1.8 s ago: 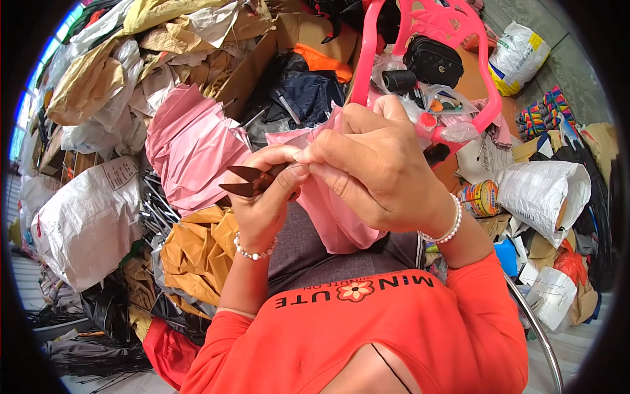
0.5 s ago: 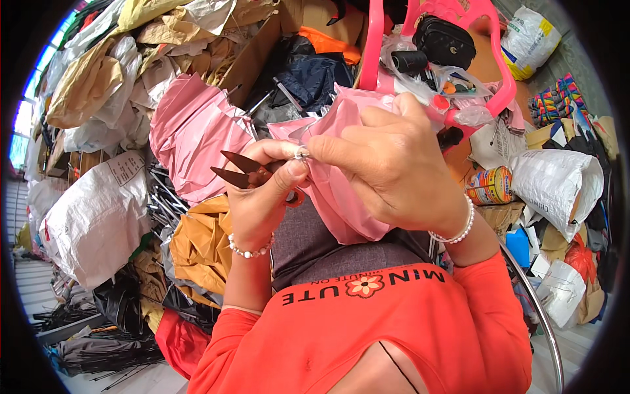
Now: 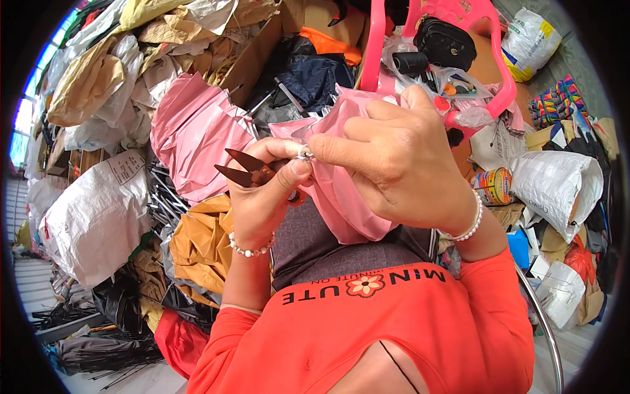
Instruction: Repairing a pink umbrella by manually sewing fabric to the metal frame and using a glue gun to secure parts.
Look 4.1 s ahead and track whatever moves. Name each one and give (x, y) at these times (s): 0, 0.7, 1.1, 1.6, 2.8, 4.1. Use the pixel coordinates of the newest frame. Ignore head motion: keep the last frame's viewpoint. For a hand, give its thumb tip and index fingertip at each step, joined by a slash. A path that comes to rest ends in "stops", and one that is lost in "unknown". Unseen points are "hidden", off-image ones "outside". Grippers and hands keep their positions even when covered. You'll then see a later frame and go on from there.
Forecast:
pink umbrella with silver lining: (340, 182) (343, 179) (346, 178) (347, 182) (349, 192) (358, 199)
thread snips: (255, 174) (257, 177) (260, 175) (267, 179) (260, 176) (243, 173)
needle with white thread: (308, 156) (316, 161) (316, 158) (319, 172) (320, 158) (272, 154)
left hand: (300, 174)/(299, 160) (305, 179)/(303, 164) (307, 176)/(304, 163) (315, 186)/(309, 174) (315, 177)/(314, 161) (307, 183)/(292, 136)
right hand: (351, 170)/(315, 154) (353, 171)/(319, 162) (357, 169)/(325, 158) (362, 175)/(330, 167) (347, 168)/(305, 145) (267, 182)/(265, 161)

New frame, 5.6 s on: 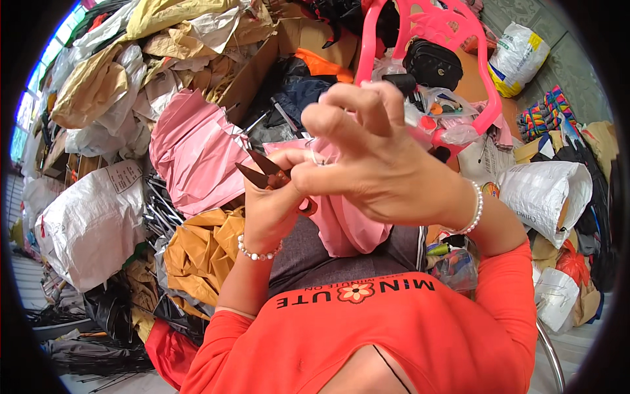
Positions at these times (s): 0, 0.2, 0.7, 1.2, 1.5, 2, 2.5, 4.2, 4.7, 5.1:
pink umbrella with silver lining: (345, 209) (387, 152) (353, 209) (375, 186) (358, 192) (343, 185) (357, 181) (363, 199) (330, 165) (321, 175)
thread snips: (271, 177) (272, 177) (276, 176) (282, 177) (264, 195) (254, 190) (262, 170) hidden (386, 241) (471, 372)
needle with white thread: (315, 158) (320, 145) (331, 116) (341, 91) (350, 121) (373, 169) (392, 147) (422, 131) hidden hidden
left hand: (317, 183)/(318, 167) (329, 186)/(327, 169) (316, 184)/(316, 169) (328, 187)/(329, 174) (305, 200)/(304, 182) (285, 190)/(287, 179) (303, 162)/(310, 167) (327, 217)/(349, 198) (360, 271)/(385, 243) outside/(502, 369)
right hand: (321, 196)/(307, 196) (289, 239)/(281, 235) (334, 181)/(310, 178) (331, 9)/(322, 11) (436, 73)/(429, 69) (437, 142)/(437, 144) (546, 44)/(525, 28) unknown

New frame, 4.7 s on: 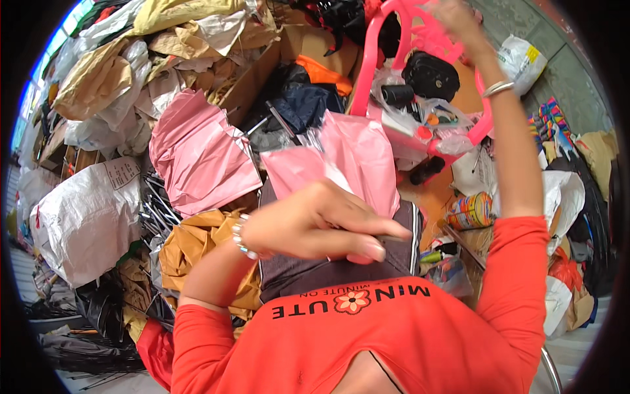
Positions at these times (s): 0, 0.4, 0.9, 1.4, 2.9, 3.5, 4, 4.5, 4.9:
pink umbrella with silver lining: (345, 165) (336, 174) hidden hidden hidden (386, 4) (397, 153) (387, 151) (391, 151)
thread snips: (394, 237) (480, 351) (451, 68) hidden (104, 9) (277, 143) (360, 218) (350, 183) (343, 162)
left hand: (370, 265)/(393, 240) (459, 393)/(507, 350) outside unknown
right hand: (413, 4)/outside (267, 112)/(280, 150) unknown

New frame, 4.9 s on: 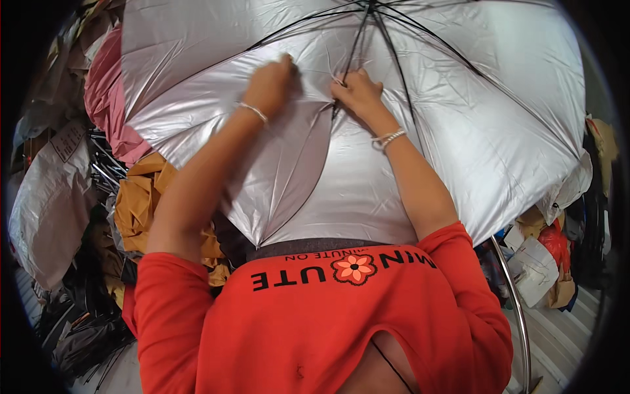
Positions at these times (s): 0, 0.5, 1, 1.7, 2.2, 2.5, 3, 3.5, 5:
pink umbrella with silver lining: (364, 59) (378, 67) (327, 49) (339, 19) (360, 37) stops
thread snips: (294, 73) (297, 68) (299, 63) (312, 135) (336, 134) (374, 189) (329, 136) (319, 107) (300, 127)
needle with white thread: (330, 81) (377, 75) (408, 113) (405, 131) (427, 165) (446, 201) (433, 224) hidden hidden
red and white tagging gun: hidden hidden hidden hidden hidden hidden (434, 241) (434, 241) (425, 232)
left hand: (295, 91)/(286, 81) (314, 82)/(309, 80) (308, 87)/(307, 75) (307, 145)/(315, 134) (346, 136)/(346, 128) (383, 184)/(382, 193) (334, 148)/(330, 149) (329, 113)/(322, 118) (306, 139)/(305, 129)
right hand: (333, 99)/(342, 103) (391, 88)/(390, 88) (406, 126)/(403, 125) (409, 139)/(405, 136) (412, 165)/(403, 158) (453, 187)/(434, 187) (460, 231)/(458, 231) (468, 231)/(468, 231) (408, 240)/(419, 237)

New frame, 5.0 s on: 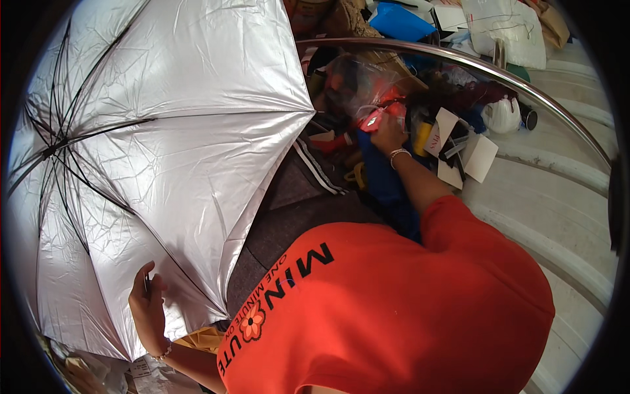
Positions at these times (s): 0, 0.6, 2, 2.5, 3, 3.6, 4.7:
pink umbrella with silver lining: (118, 163) (118, 163) (77, 187) (71, 189) (75, 187) (78, 185) (80, 182)
thread snips: (148, 286) (141, 279) (87, 220) (84, 224) (82, 225) (84, 226) (86, 221)
red and white tagging gun: (380, 114) (377, 119) (73, 156) (55, 197) (93, 209) (100, 205) (102, 193)
left hand: (157, 284)/(153, 272) (152, 280)/(148, 268) (96, 220)/(90, 212) (95, 223)/(89, 217) (95, 222)/(88, 215) (95, 219)/(90, 213) (99, 215)/(97, 210)
right hand: (373, 142)/(381, 125) (369, 141)/(382, 130) (80, 170)/(93, 162) (62, 205)/(70, 196) (84, 200)/(98, 215) (90, 197)/(104, 215) (102, 201)/(107, 214)

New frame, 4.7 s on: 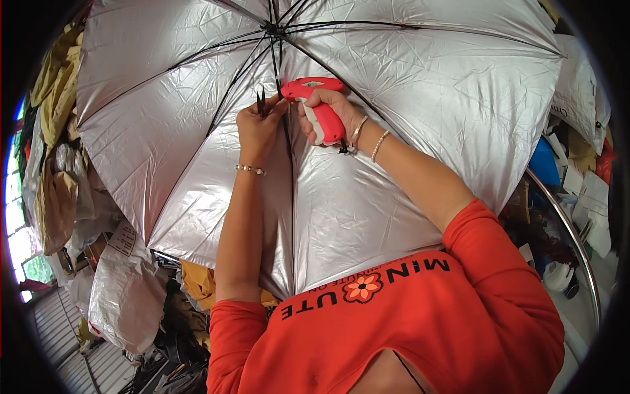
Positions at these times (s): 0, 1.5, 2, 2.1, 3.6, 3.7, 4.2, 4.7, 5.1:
pink umbrella with silver lining: (285, 74) (241, 33) (288, 75) (292, 79) (311, 84) (311, 82) (314, 80) (311, 82) (308, 85)
thread snips: (262, 104) (301, 75) (263, 124) (268, 129) (281, 122) (280, 122) (288, 120) (284, 117) (278, 118)
red and white tagging gun: (317, 105) (554, 69) (384, 52) (361, 69) (336, 125) (336, 126) (346, 119) stops
left hand: (283, 113)/(280, 108) (330, 89)/(327, 83) (282, 134)/(276, 119) (287, 139)/(282, 125) (304, 126)/(291, 114) (303, 126)/(290, 113) (302, 125)/(301, 114) (302, 126)/(297, 117) (299, 126)/(295, 116)
right hand: (309, 110)/(300, 121) (544, 79)/(541, 68) (384, 82)/(374, 58) (351, 101)/(345, 79) (332, 114)/(319, 130) (332, 115)/(319, 131) (344, 120)/(325, 129) stops

